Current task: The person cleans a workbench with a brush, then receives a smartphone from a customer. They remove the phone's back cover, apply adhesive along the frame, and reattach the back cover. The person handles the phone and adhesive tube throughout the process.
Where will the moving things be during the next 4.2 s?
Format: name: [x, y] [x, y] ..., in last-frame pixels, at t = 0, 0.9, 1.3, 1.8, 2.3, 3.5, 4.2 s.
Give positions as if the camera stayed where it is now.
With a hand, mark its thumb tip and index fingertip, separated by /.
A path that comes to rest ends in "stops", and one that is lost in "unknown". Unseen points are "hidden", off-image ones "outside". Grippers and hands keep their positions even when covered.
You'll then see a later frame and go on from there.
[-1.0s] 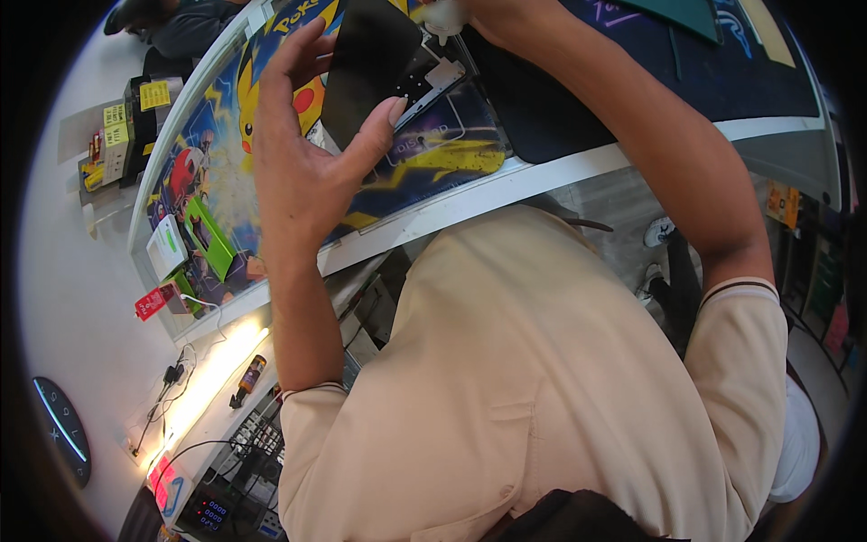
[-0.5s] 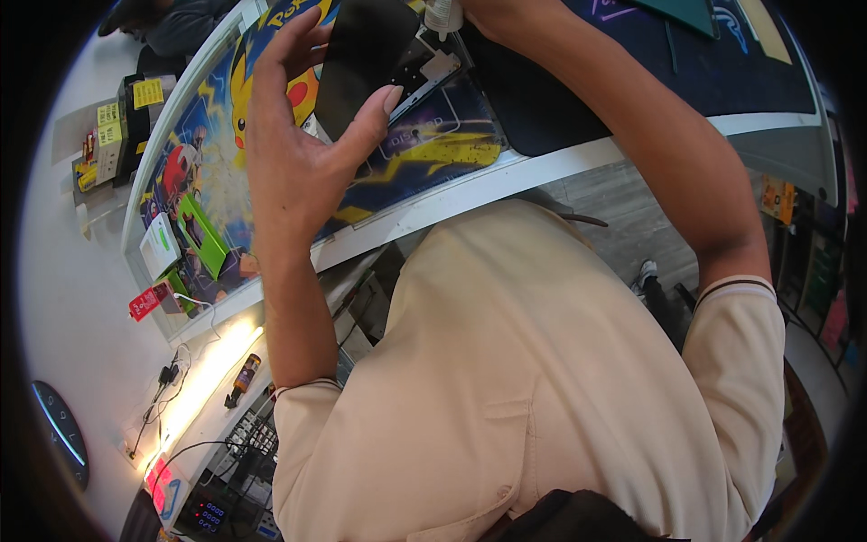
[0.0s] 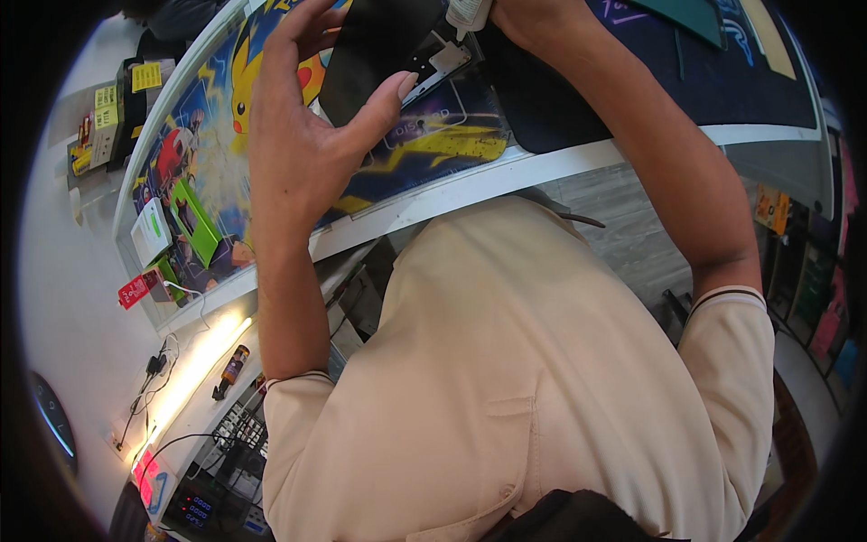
black phone back cover: [375, 51] [377, 55] [377, 56] [376, 43] [360, 33] [363, 44] [352, 26]
white adhesive tube: [467, 12] [439, 46] [465, 35] outside outside outside [343, 27]
left hand: [402, 80]/outside [403, 77]/outside [410, 75]/outside [399, 84]/[325, 5] [389, 81]/[312, 3] [386, 88]/[312, 8] [374, 90]/[297, 9]

